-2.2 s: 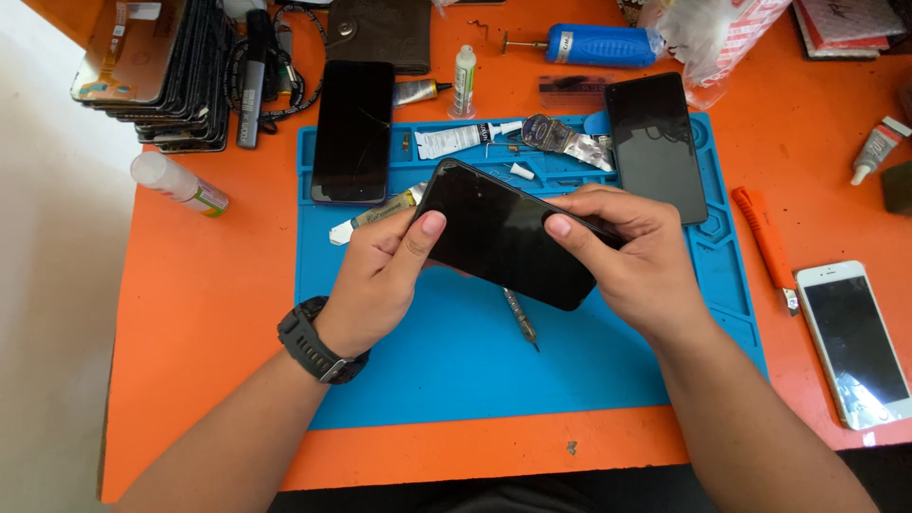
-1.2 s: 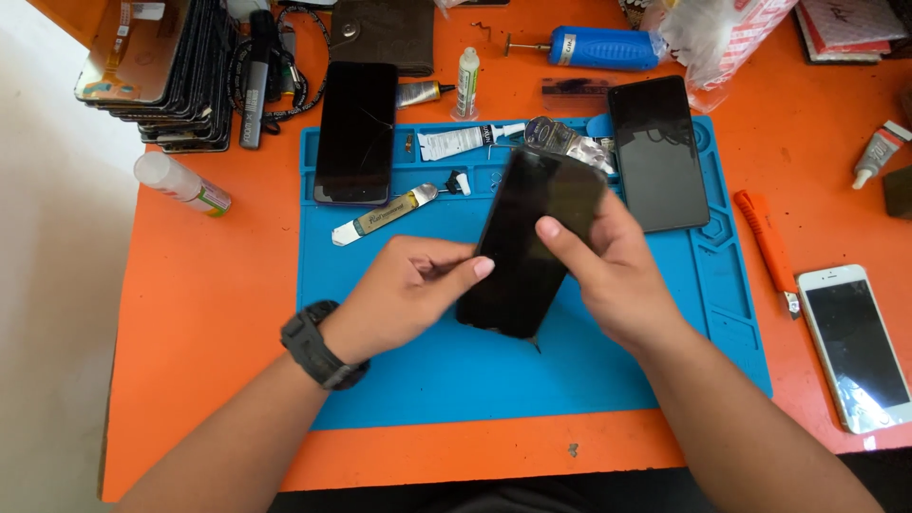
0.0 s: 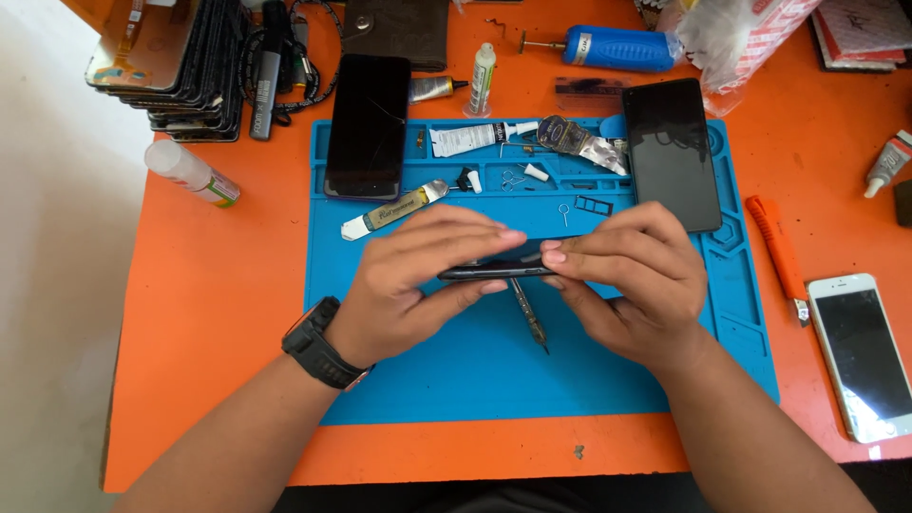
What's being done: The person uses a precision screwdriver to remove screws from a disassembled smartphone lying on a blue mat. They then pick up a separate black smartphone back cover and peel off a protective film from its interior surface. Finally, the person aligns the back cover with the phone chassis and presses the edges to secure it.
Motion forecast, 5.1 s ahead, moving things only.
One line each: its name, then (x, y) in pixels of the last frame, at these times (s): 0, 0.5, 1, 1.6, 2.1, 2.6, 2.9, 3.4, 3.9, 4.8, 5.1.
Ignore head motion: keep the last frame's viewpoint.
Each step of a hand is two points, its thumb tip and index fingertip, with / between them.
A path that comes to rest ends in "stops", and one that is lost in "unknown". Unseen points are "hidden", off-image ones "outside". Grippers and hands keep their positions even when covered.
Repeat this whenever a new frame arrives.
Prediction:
black smartphone: (524, 266) (524, 281) (525, 301) (517, 314) (512, 315) (512, 314) (517, 311) (520, 298) (521, 294) (526, 244) (531, 282)
left hand: (503, 286)/(514, 239) (497, 290)/(516, 256) (508, 310)/(489, 280) (509, 310)/(500, 300) (529, 328)/(505, 296) (527, 322)/(494, 286) (515, 320)/(495, 284) (507, 299)/(514, 282) (490, 279)/(511, 250) (491, 273)/(512, 226) (495, 288)/(517, 258)
right hand: (545, 276)/(551, 260) (539, 285)/(552, 270) (534, 305)/(542, 298) (527, 311)/(516, 297) (533, 311)/(514, 299) (527, 312)/(517, 300) (529, 308)/(519, 296) (535, 299)/(550, 282) (545, 293)/(566, 275) (579, 258)/(606, 193) (537, 295)/(533, 272)

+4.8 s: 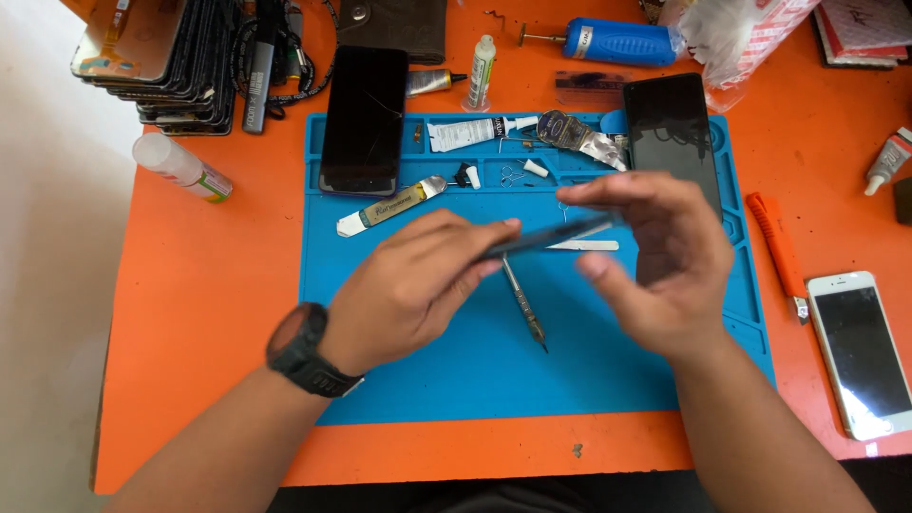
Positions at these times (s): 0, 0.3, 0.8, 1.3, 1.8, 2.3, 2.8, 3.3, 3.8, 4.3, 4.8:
black smartphone: (527, 241) (532, 280) (524, 263) (526, 262) (470, 328) (467, 345) (465, 349) (467, 294) (518, 233) (522, 254) (521, 280)
left hand: (492, 270)/(513, 223) (496, 285)/(518, 256) (476, 279)/(492, 225) (475, 278)/(482, 216) (495, 256)/(536, 266) (505, 272)/(546, 280) (504, 281)/(542, 296) (475, 229)/(488, 226) (476, 250)/(492, 219) (478, 261)/(495, 233) (514, 278)/(525, 251)
right hand: (582, 255)/(609, 189) (539, 293)/(534, 269) (574, 274)/(569, 250) (586, 248)/(581, 232) (555, 293)/(533, 245) (536, 327)/(522, 312) (546, 320)/(517, 320) (530, 265)/(520, 188) (595, 233)/(615, 177) (570, 257)/(573, 239) (548, 282)/(548, 261)

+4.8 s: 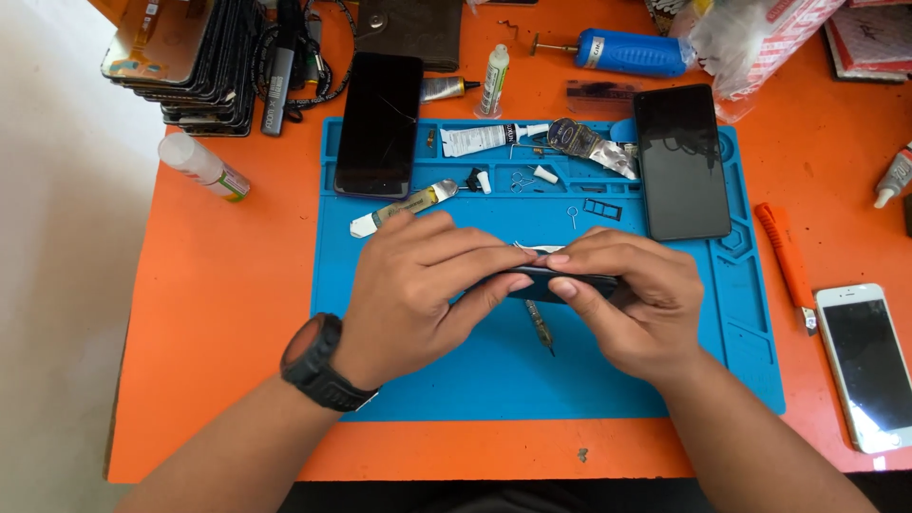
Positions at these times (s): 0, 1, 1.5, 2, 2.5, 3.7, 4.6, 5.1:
black smartphone: (530, 282) (526, 273) (508, 236) (455, 195) (466, 232) (509, 271) (506, 274) (500, 258)
small black SIM card tray: (603, 208) (603, 208) (603, 208) (603, 208) (603, 210) (606, 217) (580, 241) hidden
left hand: (524, 279)/(535, 253) (516, 267)/(518, 250) (472, 215)/(417, 157) (427, 184)/(415, 158) (444, 199)/(454, 163) (501, 280)/(506, 240) (507, 279)/(512, 243) (493, 265)/(495, 227)
right hand: (556, 285)/(557, 264) (599, 257)/(596, 239) (609, 213)/(602, 193) (612, 188)/(615, 187) (610, 219)/(614, 203) (615, 209)/(627, 194) (582, 229)/(590, 223) (549, 263)/(551, 222)

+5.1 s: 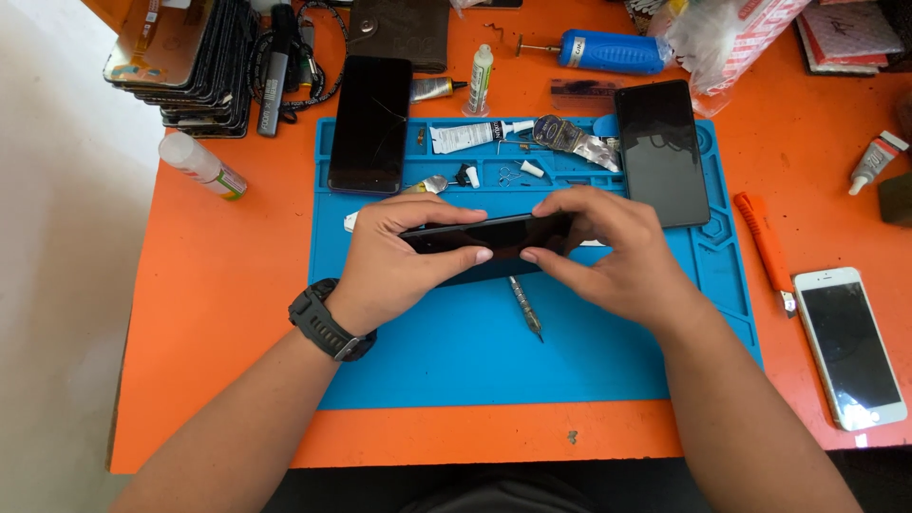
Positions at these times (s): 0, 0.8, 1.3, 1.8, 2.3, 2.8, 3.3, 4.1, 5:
black smartphone: (487, 245) (504, 191) (511, 195) (560, 167) (658, 140) (658, 142) (655, 145) (637, 152) (637, 152)
purple-backed smartphone with cracked screen: (370, 125) (370, 125) (370, 125) (370, 125) (370, 125) (377, 126) (364, 124) (569, 209) (523, 183)
left hand: (481, 252)/(482, 215) (455, 208)/(458, 151) (483, 229)/(478, 177) (500, 251)/(512, 195) (445, 193)/(440, 169) (411, 173)/(338, 104) (383, 165)/(323, 103) (512, 262)/(536, 162) (495, 213)/(486, 170)
right hand: (535, 250)/(535, 209) (517, 252)/(587, 131) (528, 230)/(540, 158) (529, 237)/(597, 132) (625, 174)/(700, 112) (621, 170)/(708, 111) (624, 178)/(712, 98) (546, 296)/(625, 133) (610, 168)/(623, 131)

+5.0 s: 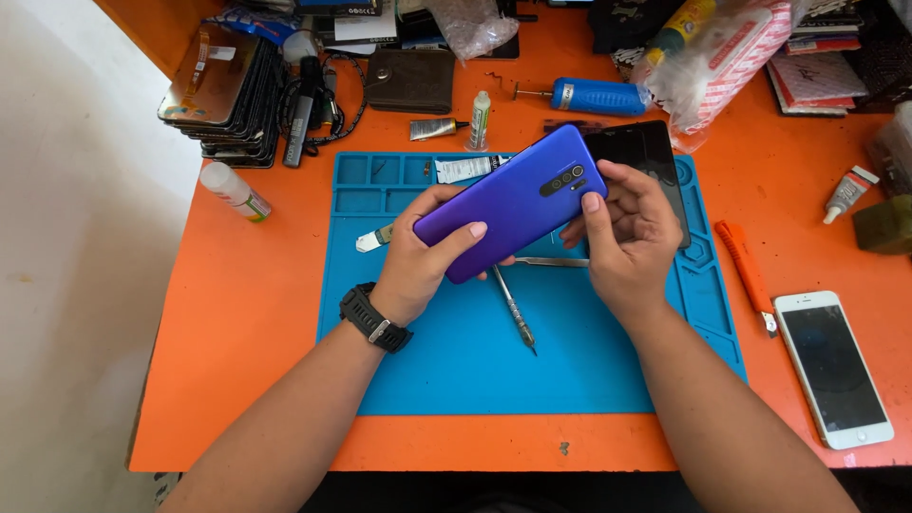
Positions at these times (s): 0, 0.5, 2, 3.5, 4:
purple-backed smartphone with cracked screen: (510, 204) (518, 203) (439, 216) (461, 249) (468, 255)
left hand: (488, 232)/(482, 195) (495, 232)/(488, 197) (469, 242)/(427, 160) (462, 235)/(482, 214) (469, 238)/(485, 209)
right hand: (591, 194)/(602, 163) (585, 197)/(601, 154) (541, 232)/(549, 210) (555, 232)/(548, 221) (560, 236)/(555, 221)

